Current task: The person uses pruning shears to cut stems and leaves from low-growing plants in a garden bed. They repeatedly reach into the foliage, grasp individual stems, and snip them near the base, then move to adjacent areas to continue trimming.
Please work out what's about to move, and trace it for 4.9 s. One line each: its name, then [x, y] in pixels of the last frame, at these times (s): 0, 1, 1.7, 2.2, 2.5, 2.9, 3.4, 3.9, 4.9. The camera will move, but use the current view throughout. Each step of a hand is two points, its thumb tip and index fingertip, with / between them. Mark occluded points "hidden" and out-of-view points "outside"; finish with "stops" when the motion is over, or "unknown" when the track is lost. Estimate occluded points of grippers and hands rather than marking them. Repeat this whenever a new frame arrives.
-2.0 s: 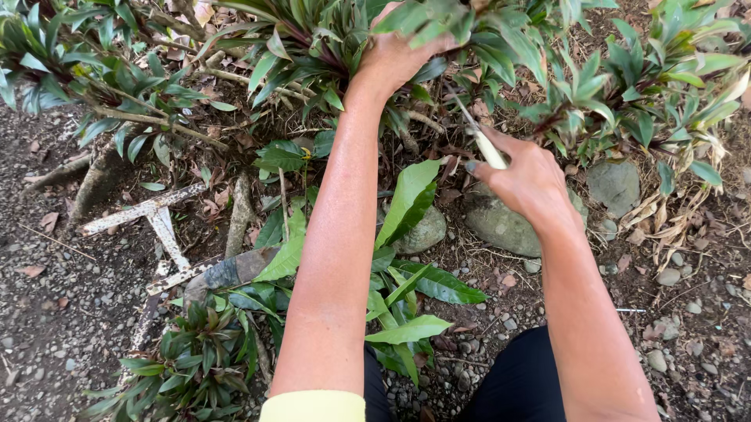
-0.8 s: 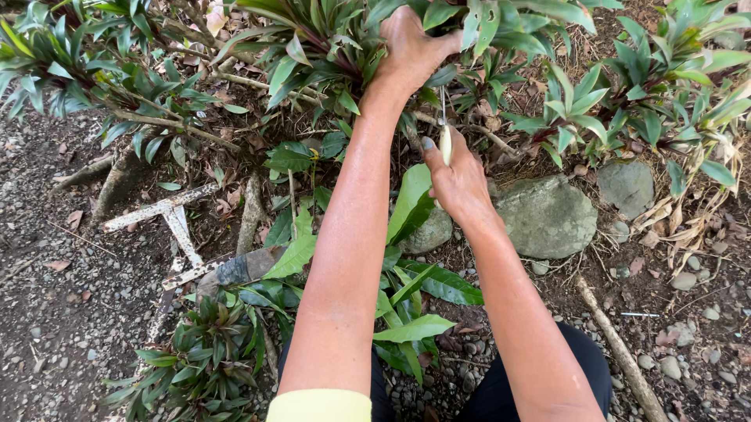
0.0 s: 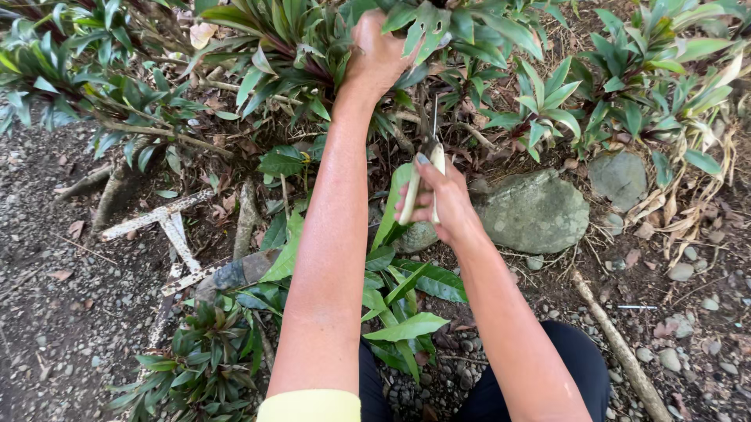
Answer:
pruning shears with cream handles: [431, 152] [408, 141] [424, 118] [414, 123] [447, 105] [439, 121] [424, 112] [432, 107] [483, 130]
left hand: [423, 34]/[412, 24] [323, 69]/[317, 66] [334, 92]/[332, 69] [342, 80]/[324, 65] [345, 67]/[329, 52] [373, 67]/[356, 49] [389, 44]/outside outside/[401, 10] [426, 19]/[416, 29]
right hand: [420, 159]/[415, 166] [407, 181]/[418, 146] [429, 146]/[429, 119] [417, 154]/[419, 130] [440, 150]/[446, 107] [426, 148]/[422, 115] [422, 154]/[423, 140] [428, 149]/[425, 128] [481, 166]/[482, 163]

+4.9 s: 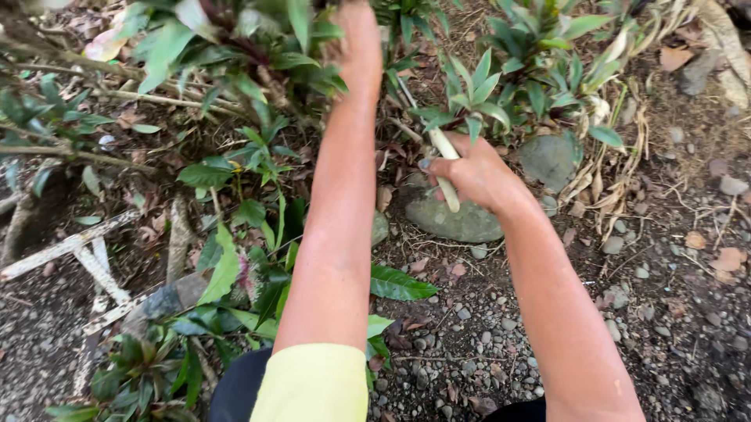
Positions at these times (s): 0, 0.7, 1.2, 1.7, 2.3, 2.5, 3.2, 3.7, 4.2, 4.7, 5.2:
pruning shears with cream handles: [427, 127] [422, 171] [396, 221] [392, 164] [382, 151] [388, 146] [384, 147] [390, 137] [372, 121] [368, 112] [349, 106]
left hand: [358, 13]/[349, 25] [366, 153]/[374, 144] [369, 165]/[374, 160] [320, 118]/[319, 109] [308, 106]/[290, 97] [327, 120]/[326, 107] [301, 134]/[292, 128] [335, 97]/[313, 106] [295, 105]/[295, 105] [305, 106]/[305, 94] [288, 76]/[286, 79]
right hand: [430, 165]/[431, 160] [439, 208]/[416, 164] [423, 252]/[384, 230] [402, 190]/[393, 181] [387, 175]/[383, 164] [395, 170]/[391, 156] [404, 175]/[394, 149] [407, 164]/[404, 150] [390, 157]/[380, 138] [386, 150]/[375, 115] [367, 147]/[364, 126]

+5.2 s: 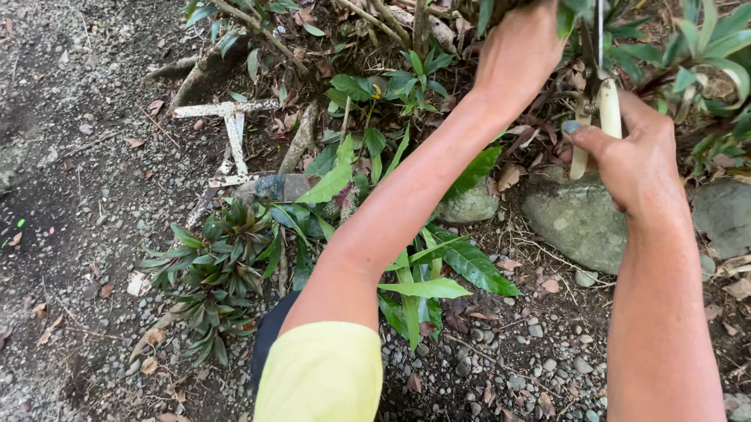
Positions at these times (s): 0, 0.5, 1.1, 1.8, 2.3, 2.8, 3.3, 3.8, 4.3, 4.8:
pruning shears with cream handles: [600, 84] [528, 136] [391, 149] [432, 157] [426, 143] [436, 151] [436, 180] [443, 215] [433, 199] [510, 202]
thin pale dry stick: hidden hidden hidden hidden hidden hidden hidden [431, 51] [416, 79] [444, 160]
left hand: [563, 14]/[554, 16] [451, 122]/[457, 121] [422, 141]/[424, 147] [432, 85]/[429, 68] [422, 102]/[420, 97] [468, 82]/[461, 81] [458, 71]/[457, 72] [453, 58]/[455, 66] [415, 119]/[410, 122] [410, 205]/[403, 212]
right hand: [578, 134]/[588, 114] [510, 174]/[528, 156] [383, 176]/[408, 129] [424, 174]/[424, 172] [422, 151]/[420, 144] [428, 162]/[427, 156] [426, 198]/[428, 193] [431, 235]/[434, 233] [426, 218]/[427, 217] [493, 222]/[499, 216]

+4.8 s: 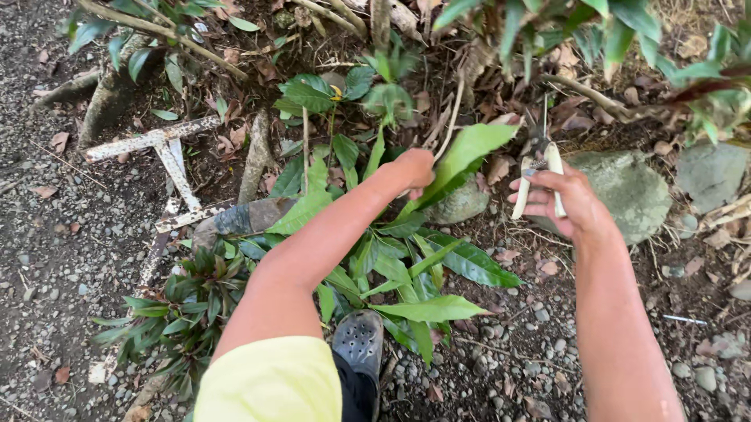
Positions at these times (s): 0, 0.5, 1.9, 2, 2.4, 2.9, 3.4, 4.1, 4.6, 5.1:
pruning shears with cream handles: [541, 149] [585, 180] [535, 170] [503, 168] [483, 151] [452, 172] [438, 178] [506, 172] [544, 166] [576, 118]
thin pale dry stick: [451, 124] [451, 247] stops
left hand: [424, 180]/[419, 188] [515, 139]/[511, 98] [425, 152]/[429, 149] [388, 156]/[391, 147] [391, 142]/[378, 100] [361, 158]/[369, 152] [387, 141]/[365, 119] [421, 127]/[422, 110] [491, 178]/[491, 170] [552, 68]/[544, 29]
right hand: [533, 175]/[531, 165] [570, 211]/[571, 196] [534, 204]/[521, 182] [513, 207]/[496, 179] [488, 195]/[473, 161] [467, 209]/[450, 178] [451, 214]/[440, 180] [514, 214]/[505, 177] [544, 204]/[537, 167] [579, 178]/[560, 128]

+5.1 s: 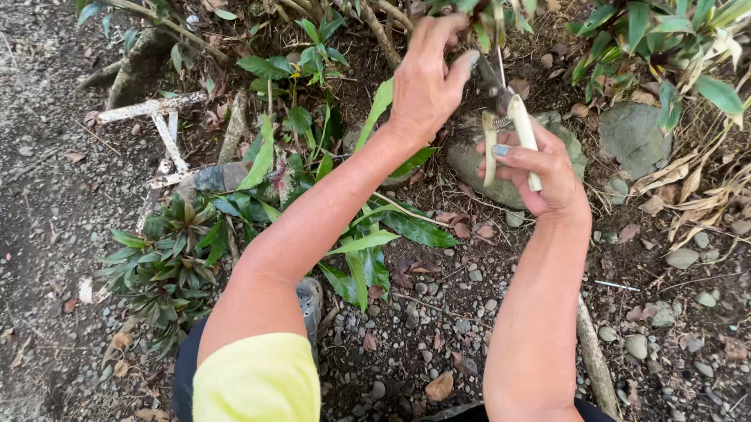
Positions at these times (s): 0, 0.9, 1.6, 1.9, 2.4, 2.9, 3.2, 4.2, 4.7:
pruning shears with cream handles: [505, 103] [453, 99] [468, 100] [459, 105] [461, 81] [480, 83] [480, 80] [472, 107] [485, 108]
left hand: [472, 56]/[461, 24] [456, 33]/[457, 25] [459, 41]/[460, 37] [458, 34]/[463, 24] [451, 44]/[458, 35] [449, 38]/[457, 25] [447, 44]/[461, 31] [444, 42]/[451, 32] [460, 49]/[465, 46]
right hand: [504, 155]/[498, 115] [421, 148]/[463, 90] [433, 142]/[479, 95] [420, 147]/[473, 93] [420, 126]/[473, 73] [442, 124]/[477, 85] [437, 115]/[468, 85] [435, 143]/[475, 106] [442, 135]/[481, 109]

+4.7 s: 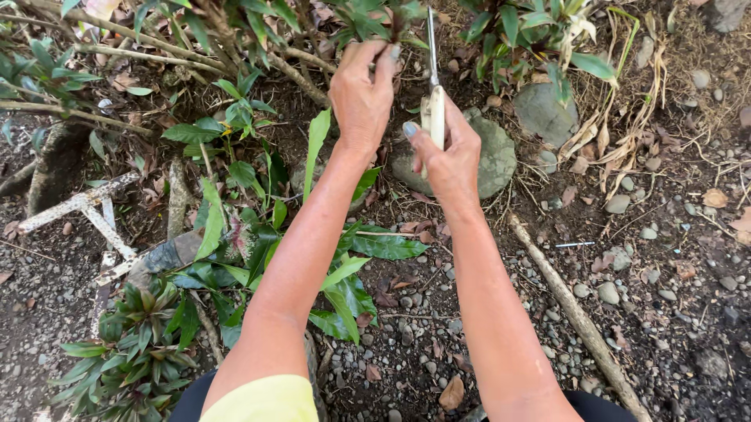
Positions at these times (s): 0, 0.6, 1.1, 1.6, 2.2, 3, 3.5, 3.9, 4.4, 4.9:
pruning shears with cream handles: [434, 89] [518, 83] [517, 106] [531, 113] [559, 116] [572, 142] [563, 129] [554, 97] [555, 101] [524, 103]
left hand: [387, 52]/[389, 48] [473, 36]/[490, 23] [489, 49]/[497, 30] [524, 67]/[527, 49] [517, 74]/[526, 55] [514, 58]/[517, 51] [496, 58]/[505, 51] [486, 49]/[486, 46] [505, 67]/[506, 59] [491, 52]/[484, 22]
right hand: [410, 130]/[431, 92] [474, 110]/[507, 84] [486, 149]/[519, 107] [497, 148]/[530, 117] [538, 164]/[567, 113] [566, 184]/[563, 163] [549, 176]/[575, 131] [559, 145]/[574, 106] [557, 141]/[567, 107] [523, 138]/[525, 111]

